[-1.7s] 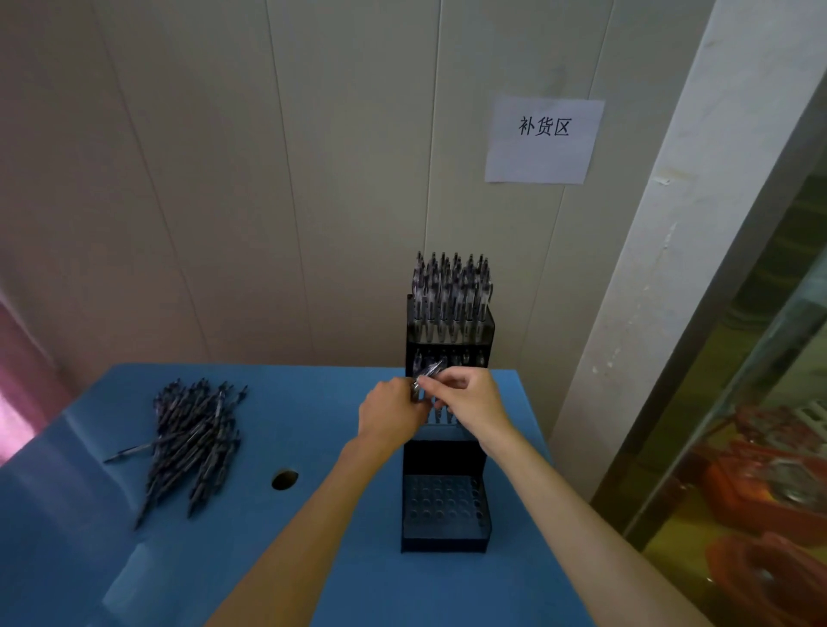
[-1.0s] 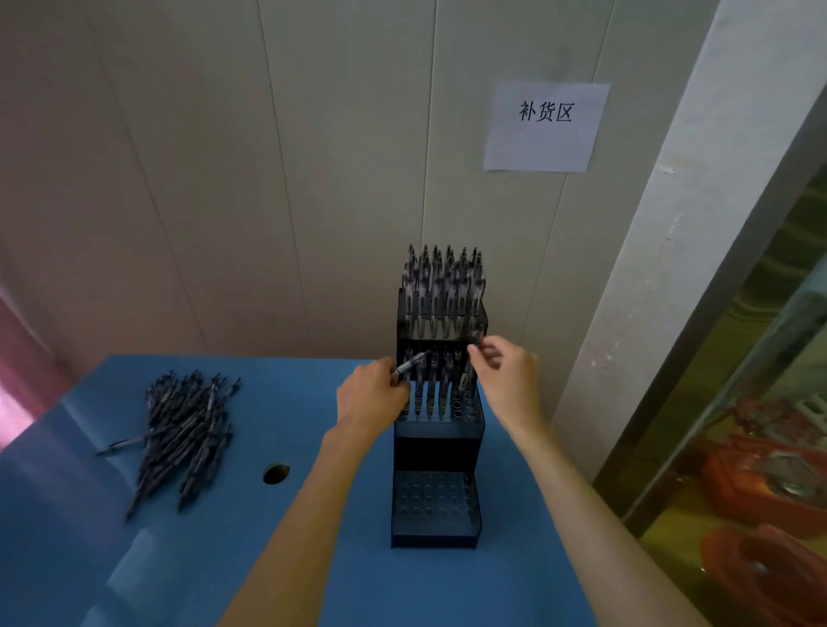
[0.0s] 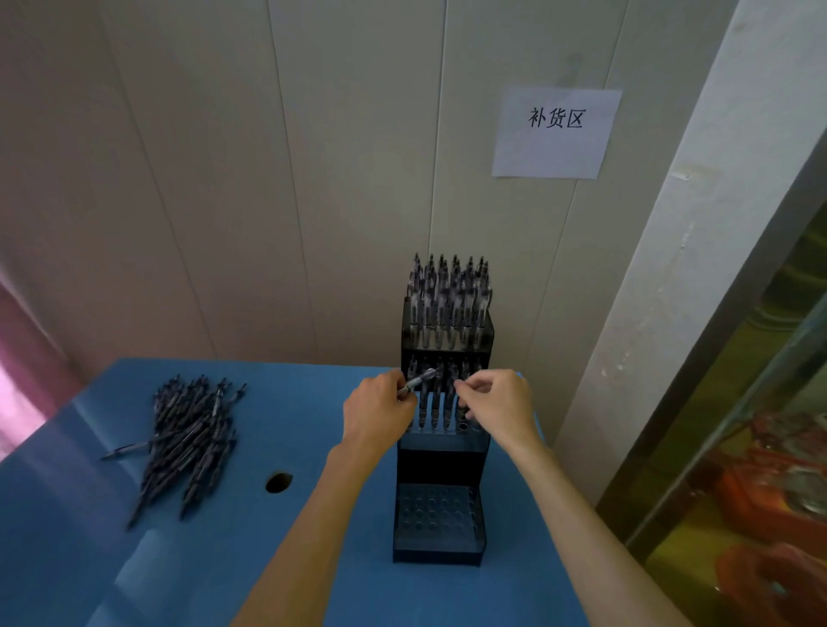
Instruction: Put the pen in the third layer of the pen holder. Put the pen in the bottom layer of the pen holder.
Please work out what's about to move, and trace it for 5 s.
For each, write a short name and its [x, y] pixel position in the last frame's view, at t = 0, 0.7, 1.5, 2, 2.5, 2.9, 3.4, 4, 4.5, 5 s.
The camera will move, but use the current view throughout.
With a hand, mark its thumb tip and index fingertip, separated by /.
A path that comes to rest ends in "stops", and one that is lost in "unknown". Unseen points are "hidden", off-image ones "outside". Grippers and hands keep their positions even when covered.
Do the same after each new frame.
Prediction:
black gel pen: [415, 383] [455, 370] [483, 379] [477, 385] [478, 394] [478, 397] hidden hidden hidden hidden
left hand: [401, 393]/[394, 401] [423, 399]/[416, 404] [415, 393]/[410, 385] [420, 396]/[415, 388] [417, 405]/[411, 395] [421, 408]/[415, 400] [365, 451]/[352, 421] [77, 589]/[68, 547] outside [23, 498]/[39, 477]
right hand: [457, 381]/[457, 397] [465, 363]/[466, 362] [485, 358]/[489, 361] [474, 369]/[480, 372] [476, 386]/[482, 397] [482, 403]/[487, 409] [404, 452]/[398, 428] [183, 553]/[191, 518] [80, 583]/[105, 550] [129, 504]/[139, 495]

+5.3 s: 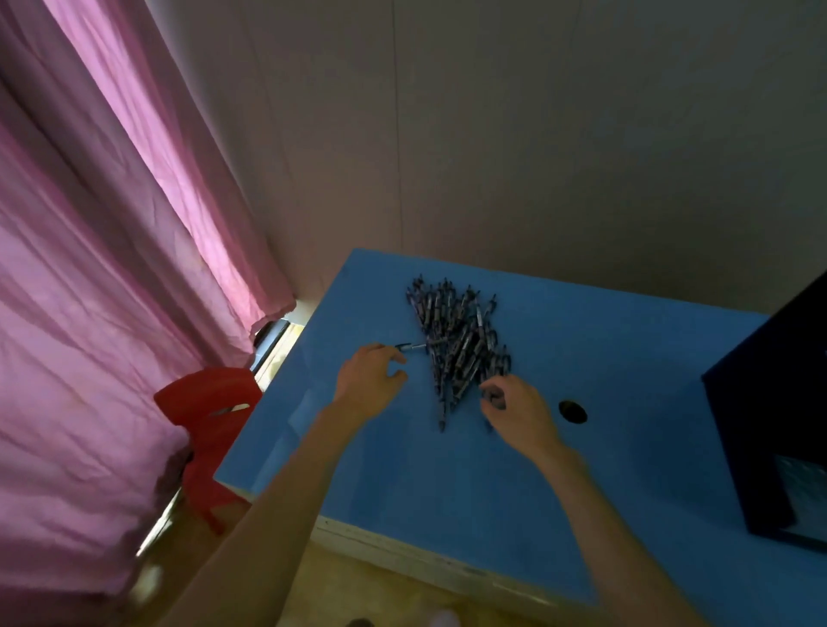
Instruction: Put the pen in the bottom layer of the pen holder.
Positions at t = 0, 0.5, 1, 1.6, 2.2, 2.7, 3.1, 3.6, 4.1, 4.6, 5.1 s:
bunch of black gel pens: hidden hidden [409, 333] [421, 346] [415, 357] [433, 372] [429, 373] [432, 335] [439, 342] [439, 328] [451, 333]
left hand: [400, 371]/[403, 361] [420, 341]/[415, 331] [409, 351]/[405, 350] [435, 363]/[416, 367] [413, 370]/[411, 382] [450, 390]/[424, 393] [422, 391]/[410, 395] [447, 348]/[425, 357] [447, 357]/[431, 364] [446, 340]/[442, 338] [459, 350]/[444, 355]
right hand: [483, 397]/[481, 389] [499, 374]/[496, 370] [496, 369]/[492, 365] [500, 374]/[496, 371] [502, 379]/[496, 375] [507, 388]/[500, 384] [510, 388]/[503, 385] [523, 385]/[517, 380] [532, 386]/[526, 382] [527, 383]/[522, 378] [523, 378]/[518, 374]

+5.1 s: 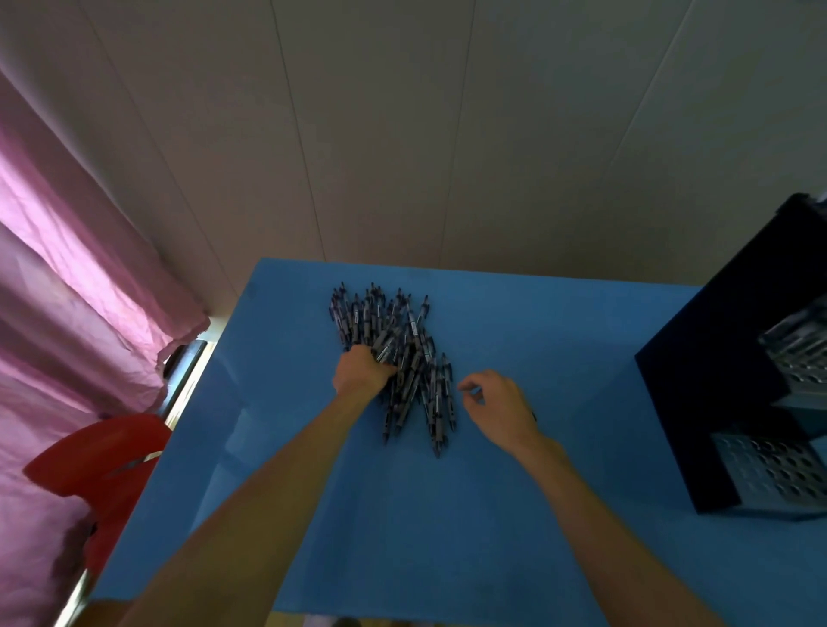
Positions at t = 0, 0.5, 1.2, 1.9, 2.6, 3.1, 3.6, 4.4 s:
bunch of black gel pens: [384, 349] [356, 359] [317, 399] [311, 397] [305, 395] [304, 387] [426, 376] outside
left hand: [395, 366]/[379, 375] [361, 371]/[362, 387] [333, 401]/[308, 425] [331, 385]/[320, 416] [325, 387]/[307, 421] [320, 383]/[318, 410] [453, 390]/[443, 415] outside
right hand: [467, 392]/[461, 387] [443, 397]/[436, 395] [399, 413]/[392, 408] [415, 428]/[405, 425] [413, 422]/[402, 421] [418, 418]/[407, 414] [545, 454]/[536, 449] outside

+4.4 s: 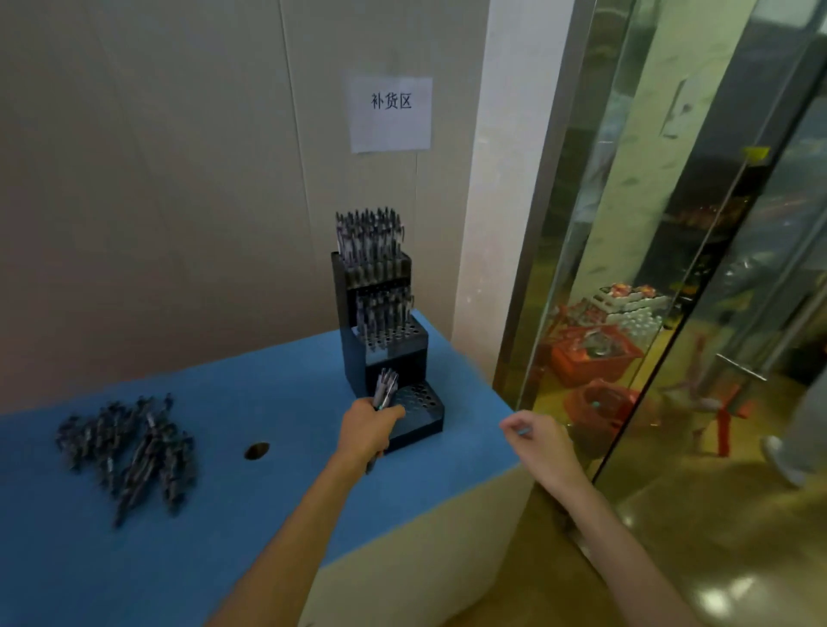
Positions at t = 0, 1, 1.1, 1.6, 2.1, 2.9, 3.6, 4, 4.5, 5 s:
bunch of black gel pens: [384, 393] [375, 343] [371, 343] [365, 342] [340, 338] [337, 333] [351, 329] [341, 331] stops
black gel pen: hidden hidden hidden [379, 333] [375, 308] [367, 332] hidden hidden hidden hidden
black gel pen: hidden hidden hidden hidden hidden hidden [359, 322] [383, 298] [376, 321] [377, 331]
left hand: [400, 413]/[388, 419] [389, 363]/[387, 368] [385, 362]/[383, 365] [382, 357]/[373, 359] [354, 352]/[343, 358] [352, 345]/[342, 352] [366, 341]/[358, 348] [355, 347]/[345, 352] [351, 344]/[343, 347] [362, 343]/[352, 347]
right hand: [502, 429]/[496, 432] [381, 346]/[386, 352] [376, 344]/[381, 349] [384, 319]/[387, 322] [374, 294]/[375, 290] [360, 318]/[377, 332] [359, 320]/[358, 322] [387, 281]/[387, 282] [374, 312]/[376, 311] [373, 319]/[374, 324]

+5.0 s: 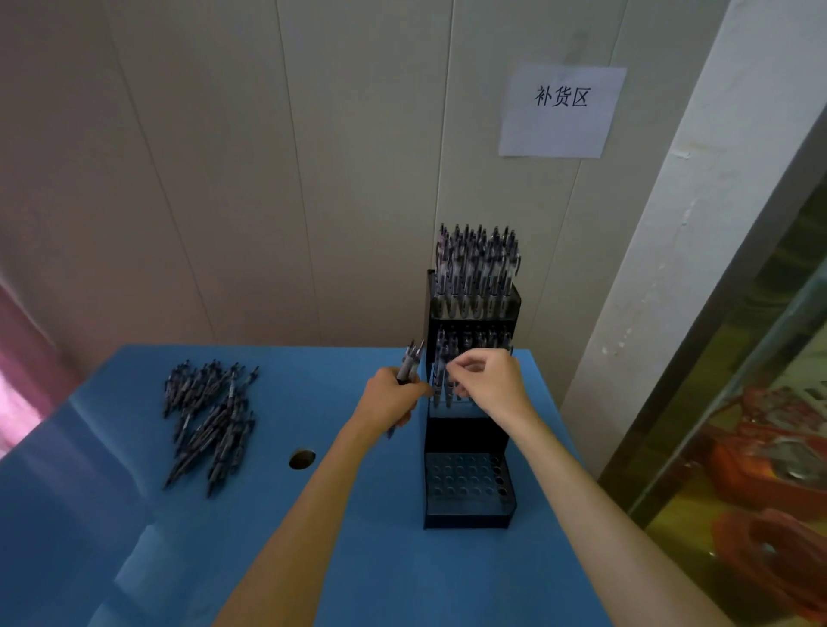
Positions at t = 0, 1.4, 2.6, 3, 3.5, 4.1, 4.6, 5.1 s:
bunch of black gel pens: [407, 368] [405, 362] [437, 364] [433, 366] [414, 353] [418, 351] [413, 353] hidden
black gel pen: hidden hidden [446, 354] [469, 340] [495, 345] [485, 357] [480, 369] hidden
left hand: [427, 390]/[412, 393] [414, 381]/[391, 384] [446, 388]/[436, 394] [444, 378]/[430, 386] [423, 369]/[401, 371] [425, 369]/[406, 371] [417, 376]/[404, 373] [437, 375]/[436, 369]
right hand: [449, 365]/[449, 371] [472, 337]/[476, 338] [444, 364]/[435, 353] [493, 323]/[484, 325] [490, 326]/[490, 332] [483, 342]/[489, 355] [478, 358]/[483, 357] [449, 360]/[444, 355]

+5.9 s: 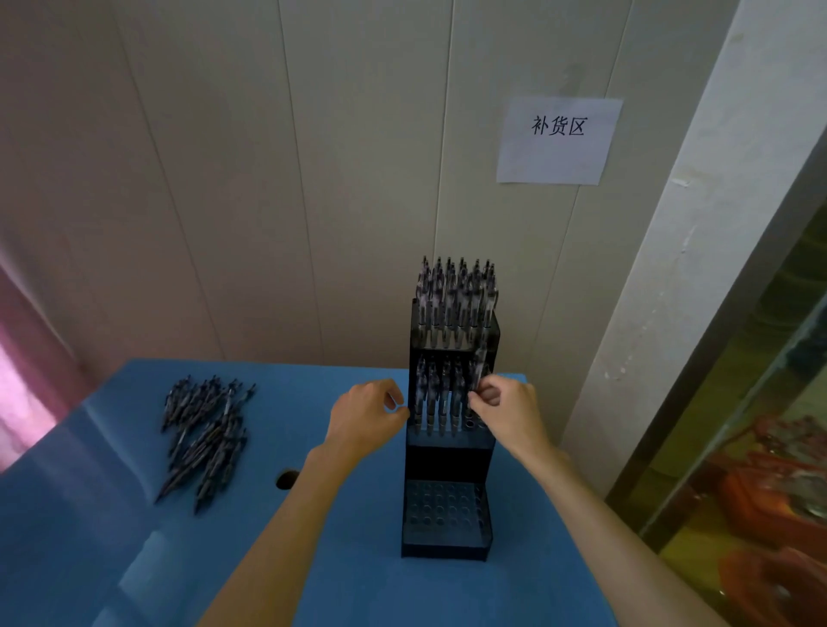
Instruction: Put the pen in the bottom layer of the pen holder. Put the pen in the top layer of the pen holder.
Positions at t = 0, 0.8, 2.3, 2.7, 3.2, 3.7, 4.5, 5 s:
left hand: [404, 405]/[400, 401] [407, 402]/[408, 402] [316, 484]/[313, 452] [127, 559]/[128, 521] outside/[4, 532] [65, 478]/[74, 472] [155, 412]/[134, 425] [170, 410]/[154, 419]
right hand: [470, 394]/[476, 401] [466, 397]/[473, 410] [363, 470]/[363, 455] [199, 524]/[210, 501] [95, 543]/[115, 523] [132, 477]/[138, 474] [188, 420]/[191, 425] [198, 420]/[200, 423]

